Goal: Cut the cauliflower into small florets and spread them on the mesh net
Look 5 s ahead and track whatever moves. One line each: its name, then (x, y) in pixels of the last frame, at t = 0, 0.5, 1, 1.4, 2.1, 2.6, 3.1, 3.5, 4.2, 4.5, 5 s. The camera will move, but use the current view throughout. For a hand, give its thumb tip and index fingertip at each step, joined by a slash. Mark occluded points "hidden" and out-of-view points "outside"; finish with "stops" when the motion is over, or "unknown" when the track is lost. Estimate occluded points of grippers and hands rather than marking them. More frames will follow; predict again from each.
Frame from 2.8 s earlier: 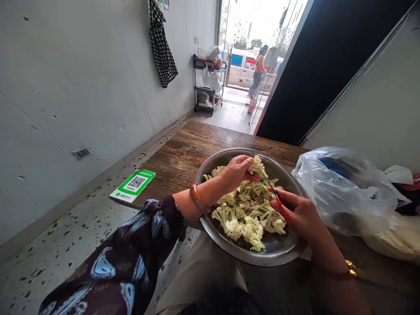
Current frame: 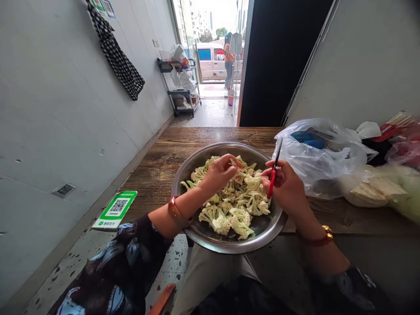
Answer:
red-handled scissors: (274, 171) (269, 173) (282, 170) (283, 170) (284, 171) (285, 171) (284, 172) (281, 173) (281, 173) (278, 173) (267, 174)
cauliflower floret: hidden hidden hidden hidden hidden (240, 165) (230, 159) hidden hidden hidden hidden
left hand: (237, 170)/(241, 168) (251, 186)/(248, 184) (219, 161)/(219, 154) (231, 185)/(233, 179) (244, 179)/(245, 182) (240, 160)/(235, 165) (227, 159)/(230, 155) (242, 168)/(248, 166) (238, 160)/(241, 155) (247, 166)/(240, 158) (243, 161)/(239, 153)
right hand: (261, 180)/(265, 166) (258, 181)/(261, 168) (268, 175)/(271, 165) (269, 176)/(273, 165) (269, 177)/(273, 165) (270, 176)/(273, 166) (269, 176)/(272, 165) (268, 178)/(270, 167) (268, 177)/(269, 167) (265, 178)/(266, 168) (259, 180)/(255, 171)

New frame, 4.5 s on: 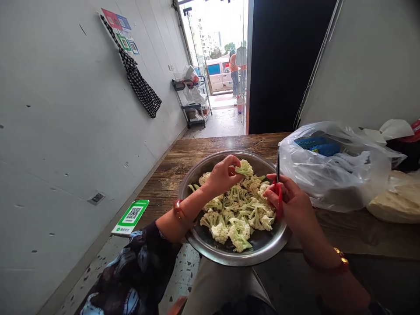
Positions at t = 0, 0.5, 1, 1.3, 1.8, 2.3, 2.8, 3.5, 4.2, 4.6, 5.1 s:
red-handled scissors: (278, 184) (266, 184) (260, 195) (257, 195) (257, 198) (256, 194) (258, 193) (257, 191) (259, 190) (259, 191) (262, 186)
cauliflower floret: (245, 169) (236, 167) (230, 164) (229, 163) (231, 162) (231, 164) (232, 163) (236, 164) (237, 164) (239, 168) (231, 163)
left hand: (247, 176)/(240, 168) (240, 172)/(239, 163) (234, 170)/(232, 158) (232, 170)/(230, 158) (229, 167)/(228, 157) (234, 170)/(231, 156) (232, 168)/(226, 159) (232, 171)/(230, 163) (235, 172)/(232, 163) (236, 171)/(234, 164) (233, 167)/(229, 161)
right hand: (264, 189)/(267, 178) (257, 191)/(256, 181) (250, 200)/(248, 191) (248, 200)/(248, 191) (247, 200)/(248, 190) (249, 200)/(248, 186) (249, 199)/(245, 191) (251, 191)/(244, 193) (255, 189)/(247, 196) (253, 191)/(250, 200) (254, 187)/(250, 186)

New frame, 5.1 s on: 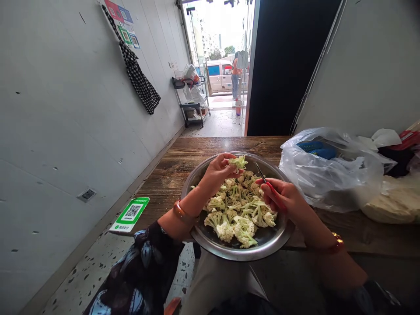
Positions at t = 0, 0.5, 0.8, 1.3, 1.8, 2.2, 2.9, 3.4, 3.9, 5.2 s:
red-handled scissors: (268, 185) (276, 179) (276, 180) (277, 178) (272, 182) (272, 181) (295, 175) (292, 179) (291, 178) (287, 179)
cauliflower floret: (238, 162) (255, 180) (253, 179) (240, 171) (255, 184) (253, 183) (227, 166) hidden hidden hidden
left hand: (241, 165)/(236, 160) (256, 180)/(249, 173) (253, 178)/(247, 172) (244, 168)/(239, 167) (258, 189)/(263, 174) (256, 187)/(260, 177) (229, 169)/(233, 161) (247, 176)/(251, 175) (242, 160)/(243, 160) (248, 180)/(252, 182)
right hand: (261, 186)/(256, 185) (261, 184)/(267, 175) (262, 185)/(266, 176) (262, 186)/(268, 174) (259, 191)/(262, 177) (262, 186)/(265, 175) (283, 175)/(283, 171) (281, 180)/(279, 174) (280, 180)/(279, 175) (275, 181)/(276, 174)

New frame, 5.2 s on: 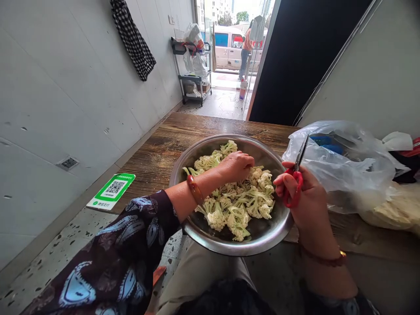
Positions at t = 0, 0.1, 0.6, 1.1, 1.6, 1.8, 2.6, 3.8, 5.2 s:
red-handled scissors: (295, 172) (296, 173) (296, 172) (295, 172) (293, 172) (293, 172) (287, 173) (264, 181) (267, 180)
cauliflower floret: hidden (249, 171) (251, 164) (251, 163) (255, 165) (256, 163) (246, 150) (246, 140) (251, 142)
left hand: (247, 169)/(251, 171) (246, 166)/(251, 168) (253, 158)/(251, 157) (253, 154)/(254, 152) (257, 157)/(254, 156) (252, 156)/(250, 154) (247, 149)/(245, 150) (250, 146)/(243, 145) (256, 151)/(252, 151)
right hand: (282, 174)/(282, 166) (282, 174)/(283, 166) (282, 174)/(282, 166) (282, 174)/(282, 166) (280, 174)/(281, 166) (279, 174)/(280, 166) (275, 175)/(274, 167) (256, 185)/(253, 173) (259, 183)/(252, 174)

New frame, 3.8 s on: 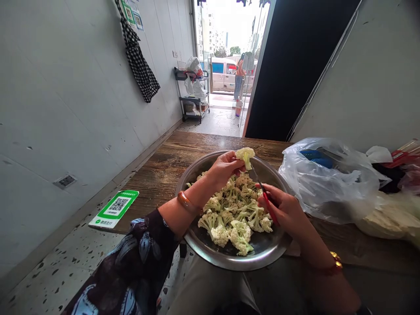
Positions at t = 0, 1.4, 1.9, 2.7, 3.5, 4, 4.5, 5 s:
red-handled scissors: (264, 194) (267, 193) (266, 194) (279, 184) (284, 183) (278, 184) (282, 185) (286, 184)
cauliflower floret: (245, 157) (250, 159) (250, 159) (262, 173) (241, 158) (252, 168) (230, 165) hidden
left hand: (250, 162)/(244, 161) (256, 166)/(252, 166) (254, 166)/(252, 167) (267, 179)/(259, 176) (251, 170)/(248, 167) (262, 177)/(254, 175) (233, 168)/(233, 155) (248, 191)/(251, 192)
right hand: (257, 198)/(254, 187) (260, 196)/(253, 187) (259, 196)/(254, 189) (263, 191)/(270, 181) (267, 191)/(274, 178) (265, 191)/(267, 178) (269, 190)/(271, 178) (273, 189)/(274, 177)

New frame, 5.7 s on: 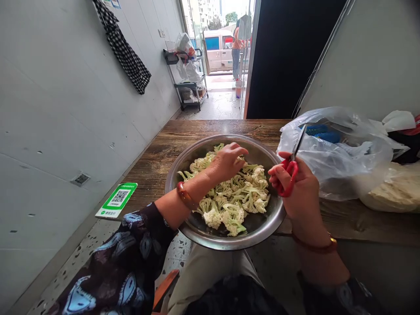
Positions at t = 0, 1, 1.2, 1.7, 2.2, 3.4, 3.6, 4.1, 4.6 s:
red-handled scissors: (291, 162) (292, 161) (291, 162) (290, 162) (291, 162) (290, 161) (293, 161) (278, 163) (285, 163)
cauliflower floret: hidden hidden hidden hidden (253, 170) (260, 165) (260, 165) (256, 164) (260, 165)
left hand: (242, 160)/(247, 156) (238, 150)/(237, 150) (244, 162)/(252, 158) (250, 176)/(253, 171) (245, 170)/(253, 168) (256, 166)/(262, 154) (260, 173)/(264, 157) (262, 178)/(265, 158) (263, 180)/(267, 161)
right hand: (273, 166)/(278, 156) (274, 165)/(278, 156) (274, 166)/(278, 156) (272, 166)/(278, 156) (273, 166)/(277, 156) (267, 169)/(279, 155) (268, 171)/(280, 157) (260, 172)/(272, 157) (261, 171)/(275, 159)

